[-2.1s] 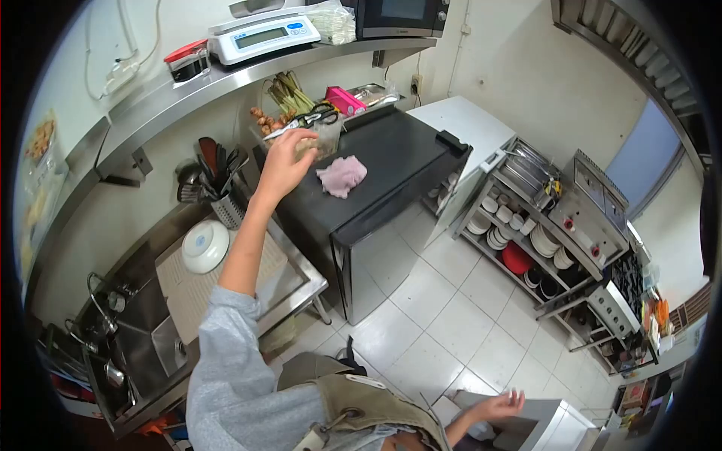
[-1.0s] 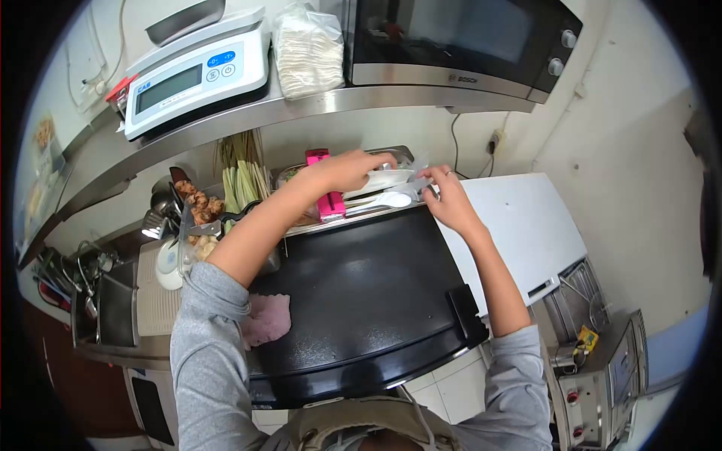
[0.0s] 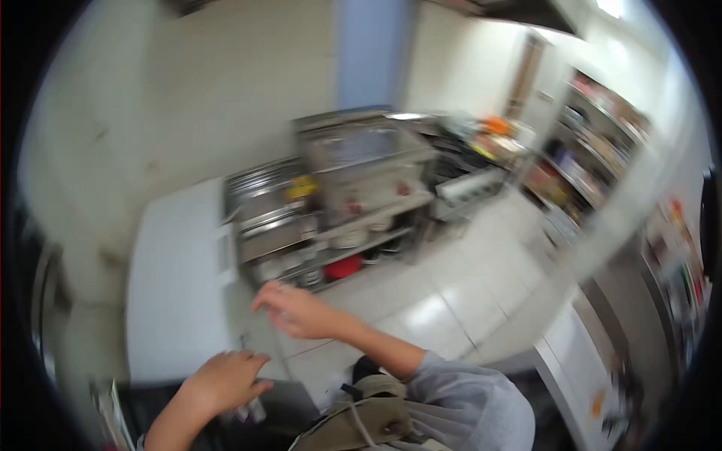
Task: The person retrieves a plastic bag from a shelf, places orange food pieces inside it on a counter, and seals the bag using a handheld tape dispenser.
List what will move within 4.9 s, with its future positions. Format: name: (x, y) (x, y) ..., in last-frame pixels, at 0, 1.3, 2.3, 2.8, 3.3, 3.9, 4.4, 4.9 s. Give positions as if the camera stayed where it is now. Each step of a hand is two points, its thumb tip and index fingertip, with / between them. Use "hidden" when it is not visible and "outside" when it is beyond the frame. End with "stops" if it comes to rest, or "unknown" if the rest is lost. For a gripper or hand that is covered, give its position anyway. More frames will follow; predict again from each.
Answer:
left hand: (269, 387)/(264, 362) (529, 182)/(530, 182) (567, 161)/(565, 164) (573, 166)/(570, 170) (574, 169)/(572, 167) (569, 172)/(568, 171) (581, 167)/(582, 173) (583, 170)/(583, 172)
right hand: (277, 317)/(262, 308) (528, 243)/(528, 249) (566, 157)/(571, 160) (568, 162)/(573, 166) (583, 177)/(584, 177) (587, 179)/(587, 180) stops

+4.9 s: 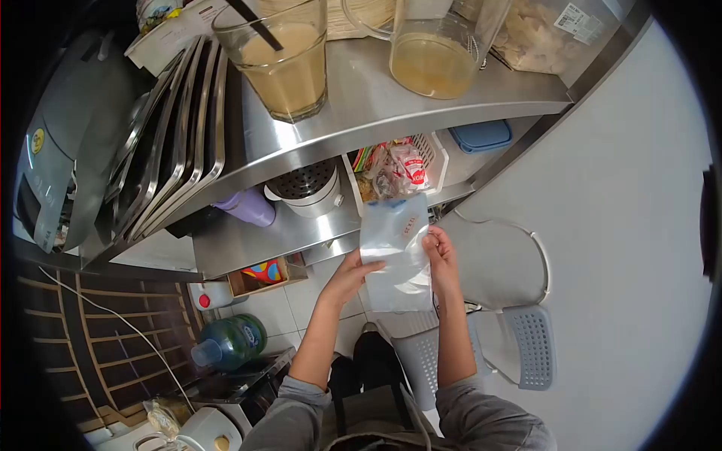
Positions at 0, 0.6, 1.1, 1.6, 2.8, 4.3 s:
blue-printed pack of plastic bags: (396, 255) (346, 252) (322, 280) (305, 276) (335, 295) (310, 306)
left hand: (386, 264)/(386, 248) (321, 247)/(313, 234) (311, 261)/(345, 242) (303, 269)/(326, 241) (330, 310)/(309, 274) (311, 307)/(302, 285)
right hand: (425, 238)/(424, 228) (389, 293)/(388, 278) (351, 343)/(350, 321) (360, 333)/(367, 315) (356, 304)/(360, 282) (326, 326)/(332, 299)

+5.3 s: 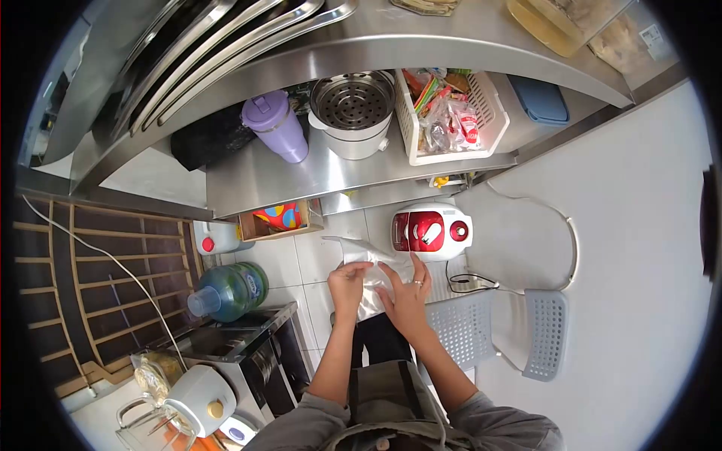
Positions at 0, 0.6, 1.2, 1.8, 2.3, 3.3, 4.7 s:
blue-printed pack of plastic bags: (372, 276) (379, 267) (381, 290) (376, 314) (390, 260) (487, 143) hidden
clear plastic bag: hidden hidden hidden hidden hidden (537, 327) outside
left hand: (363, 268)/(368, 263) (376, 276)/(383, 274) (374, 281)/(381, 279) (385, 306)/(396, 291) (385, 263)/(388, 249) (477, 166)/(489, 121) outside
right hand: (382, 286)/(385, 273) (383, 290)/(383, 287) (381, 305)/(385, 303) (383, 309)/(378, 302) (396, 286)/(399, 284) (615, 346)/(608, 341) outside

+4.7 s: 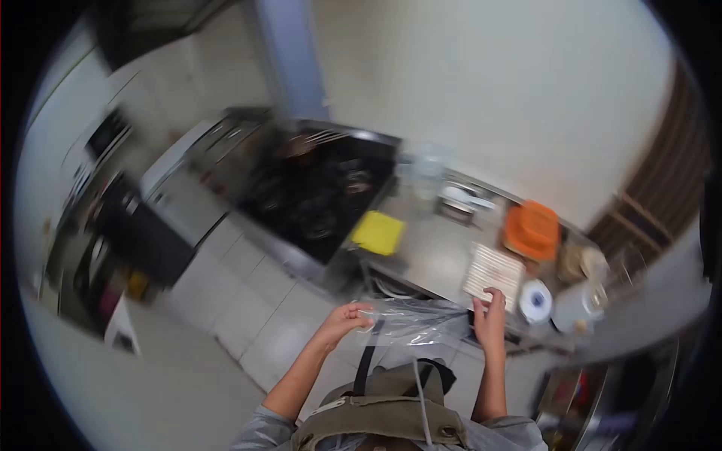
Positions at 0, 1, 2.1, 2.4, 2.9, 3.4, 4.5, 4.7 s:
clear plastic bag: (415, 321) (133, 279) (96, 272) (85, 299) (83, 337) (81, 334) (91, 350) (92, 350)
left hand: (374, 323)/(377, 309) (128, 285)/(129, 285) (97, 278)/(94, 276) (86, 304)/(85, 305) (80, 332)/(81, 338) (80, 328)/(81, 332) (91, 343)/(92, 350) unknown
right hand: (478, 299)/(487, 292) (138, 270)/(136, 269) (94, 268)/(95, 273) (84, 294)/(80, 293) (85, 334)/(83, 342) (82, 333)/(83, 337) (93, 370)/(94, 371) (93, 371)/(94, 373)

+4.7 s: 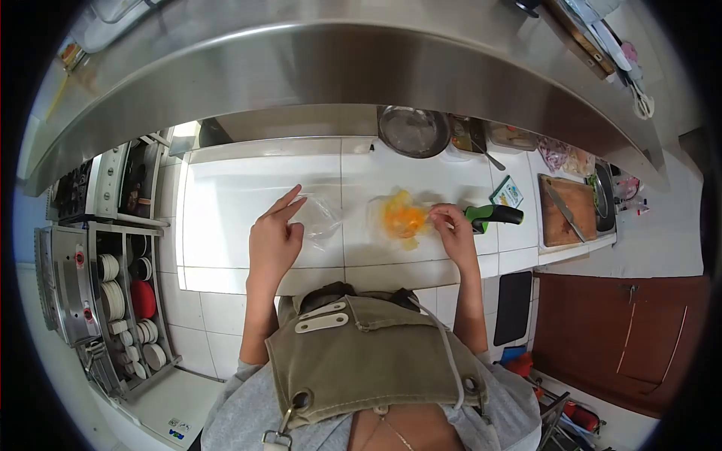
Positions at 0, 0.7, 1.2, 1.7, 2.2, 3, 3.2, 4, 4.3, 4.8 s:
clear plastic bag: (328, 213) (341, 217) (344, 217) (340, 217) (350, 220) (359, 216) (359, 218) (373, 232) (371, 230) (367, 231)
right hand: (433, 218)/(432, 214) (432, 224)/(429, 210) (462, 233)/(458, 206) (438, 291)/(439, 266) (414, 301)/(410, 292) (436, 211)/(437, 203) (431, 211)/(426, 203) (410, 248)/(404, 213) (394, 235)/(385, 222) (377, 242)/(377, 228)

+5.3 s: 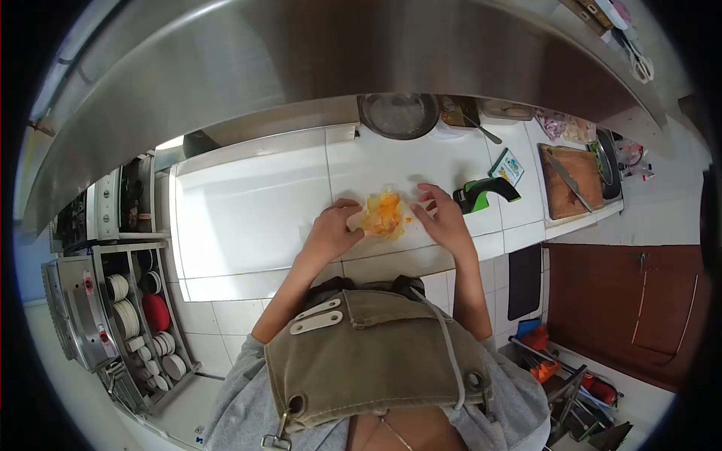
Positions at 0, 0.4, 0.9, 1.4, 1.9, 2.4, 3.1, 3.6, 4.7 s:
clear plastic bag: (370, 224) (372, 225) (370, 207) (359, 195) (355, 201) (364, 205) (360, 208) (361, 218) (368, 217)
plastic wrap with orange food pieces: (385, 214) (382, 215) (366, 197) (333, 192) (320, 202) (330, 206) (327, 226) (320, 233) (362, 204)
left hand: (360, 234)/(361, 212) (361, 233)/(364, 208) (365, 223)/(362, 191) (370, 211)/(356, 170) (363, 212)/(356, 171) (370, 219)/(364, 169) (367, 228)/(362, 174) (364, 241)/(358, 190) (341, 210)/(348, 201)
right hand: (415, 207)/(419, 188) (400, 201)/(399, 191) (398, 190)/(396, 182) (385, 182)/(377, 171) (390, 184)/(374, 171) (393, 193)/(376, 178) (413, 224)/(401, 214) (404, 224)/(393, 212) (385, 179)/(388, 171)

